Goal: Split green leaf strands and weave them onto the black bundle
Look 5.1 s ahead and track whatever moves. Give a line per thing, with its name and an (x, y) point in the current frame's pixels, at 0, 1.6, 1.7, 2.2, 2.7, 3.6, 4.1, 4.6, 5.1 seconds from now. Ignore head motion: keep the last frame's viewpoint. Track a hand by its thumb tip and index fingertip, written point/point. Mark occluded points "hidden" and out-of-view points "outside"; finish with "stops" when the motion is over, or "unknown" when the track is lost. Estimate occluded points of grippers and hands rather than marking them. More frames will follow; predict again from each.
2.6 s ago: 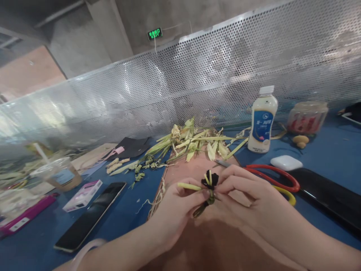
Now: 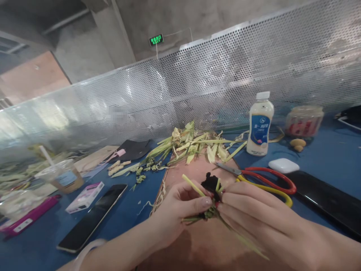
woven green leaf piece: (212, 210) (213, 225) (213, 225) (210, 225) (210, 223) (206, 224) (207, 216) (206, 216) (205, 209)
short black cord: hidden (220, 222) (220, 223) (217, 223) (215, 224) (214, 218) (214, 211) (213, 211) (209, 200)
left hand: (211, 202)/(211, 201) (215, 227)/(217, 220) (215, 229)/(218, 222) (209, 230)/(216, 222) (210, 229)/(216, 222) (211, 228)/(211, 218) (210, 213)/(208, 207) (210, 213)/(204, 207) (206, 204)/(205, 201)
right hand: (249, 222)/(218, 218) (222, 219)/(217, 217) (222, 223)/(217, 221) (222, 218)/(218, 221) (221, 223)/(216, 227) (220, 224)/(213, 221) (221, 210)/(217, 214) (221, 207)/(217, 212) (218, 204)/(209, 184)

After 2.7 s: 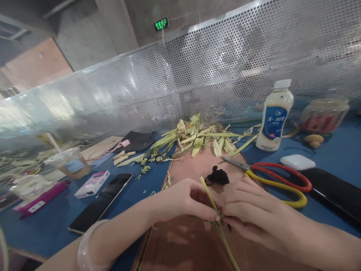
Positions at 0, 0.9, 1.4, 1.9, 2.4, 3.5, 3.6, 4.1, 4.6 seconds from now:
woven green leaf piece: (218, 216) (215, 217) (215, 209) (214, 209) (213, 202) (212, 202) (213, 203) (216, 205) (215, 202)
short black cord: (224, 218) (223, 211) (222, 204) (221, 204) (218, 193) (218, 206) (218, 206) (221, 208) (220, 200)
left hand: (219, 222)/(225, 216) (220, 221)/(220, 211) (219, 207)/(217, 200) (220, 206)/(211, 200) (215, 197)/(213, 193) (210, 204)/(216, 202) (212, 205)/(216, 203) (218, 212)/(221, 210) (213, 205)/(217, 205)
right hand: (230, 217)/(225, 220) (229, 218)/(222, 214) (230, 204)/(226, 207) (230, 201)/(225, 206) (227, 197)/(219, 177) (226, 213)/(223, 209) (227, 212)/(222, 208) (226, 203)/(221, 200) unknown

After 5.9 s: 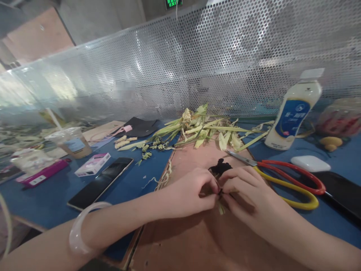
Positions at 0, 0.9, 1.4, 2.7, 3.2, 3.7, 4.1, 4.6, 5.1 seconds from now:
woven green leaf piece: (220, 198) (217, 201) (215, 201) (215, 205) stops
left hand: (216, 200)/(220, 198) (218, 197)/(215, 197) (215, 195)/(215, 196) stops
right hand: (231, 195)/(227, 202) (224, 194)/(219, 194) (227, 196)/(225, 202) (229, 200)/(225, 204) (224, 195)/(227, 195) (223, 194)/(223, 198) (225, 199)/(223, 205) (228, 199)/(224, 204) (225, 193)/(226, 197)

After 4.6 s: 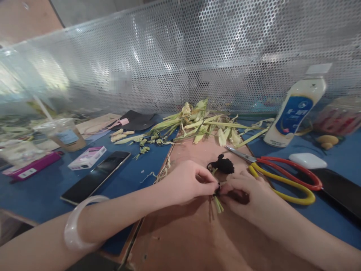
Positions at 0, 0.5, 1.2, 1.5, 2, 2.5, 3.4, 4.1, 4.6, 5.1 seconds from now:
woven green leaf piece: (217, 198) (217, 199) (217, 200) (216, 200) (217, 201) (216, 189) (218, 196) (218, 196) (219, 197) (220, 199)
right hand: (227, 194)/(223, 198) (224, 188)/(226, 192) (223, 194)/(222, 192) (223, 194)/(220, 194) (223, 192)/(222, 188) (220, 191)/(217, 190) (227, 195)/(228, 192) (224, 195)/(226, 200) stops

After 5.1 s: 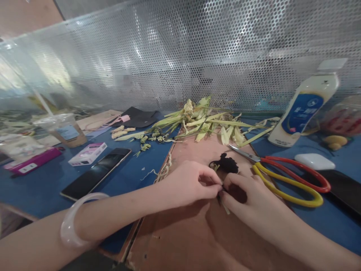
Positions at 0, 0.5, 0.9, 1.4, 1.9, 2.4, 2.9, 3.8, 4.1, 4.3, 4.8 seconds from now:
woven green leaf piece: (223, 199) (223, 198) (225, 200) (224, 197) (223, 197) (222, 198) (222, 198) (223, 196) (223, 195) (223, 194) (222, 189)
left hand: (219, 189)/(223, 192) (220, 191)/(223, 192) (220, 190)/(222, 192) (220, 188)/(220, 189) (220, 189)/(220, 191) (220, 189)/(219, 191) (220, 190)/(221, 192) (222, 186)/(221, 189) (219, 186)/(219, 188) (220, 187)/(218, 188) (216, 184)/(216, 185)
right hand: (227, 193)/(231, 200) (226, 193)/(229, 197) (225, 193)/(222, 193) (235, 194)/(218, 188) (230, 192)/(222, 191) (226, 192)/(221, 192) (229, 195)/(224, 196) (225, 191)/(224, 193) (228, 191)/(227, 193) (232, 190)/(228, 191) (241, 192)/(236, 190)

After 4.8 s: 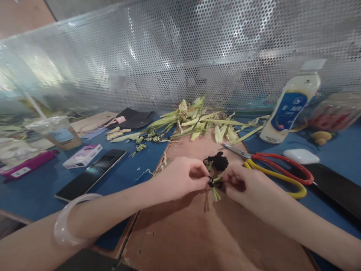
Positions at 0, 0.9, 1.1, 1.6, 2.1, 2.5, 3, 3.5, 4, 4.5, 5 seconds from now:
woven green leaf piece: (214, 186) (213, 186) (213, 188) (213, 185) (212, 181) (212, 180) (212, 178) (210, 178) stops
left hand: (208, 181)/(208, 182) (207, 179)/(209, 181) (211, 182)/(209, 182) (209, 179)/(210, 182) (207, 177)/(207, 181) (205, 176)/(205, 181) (202, 178)/(201, 181) (199, 180)/(198, 182) (202, 180)/(200, 183) (206, 184)/(204, 184) (205, 184)/(204, 185)
right hand: (232, 187)/(227, 186) (216, 183)/(218, 183) (217, 183)/(217, 183) (221, 184)/(219, 184) (227, 184)/(225, 186) (231, 188)/(228, 189) (240, 189)/(234, 189) (242, 185)/(241, 188) (230, 183)/(224, 180) (217, 179)/(218, 184) (217, 179)/(216, 183)

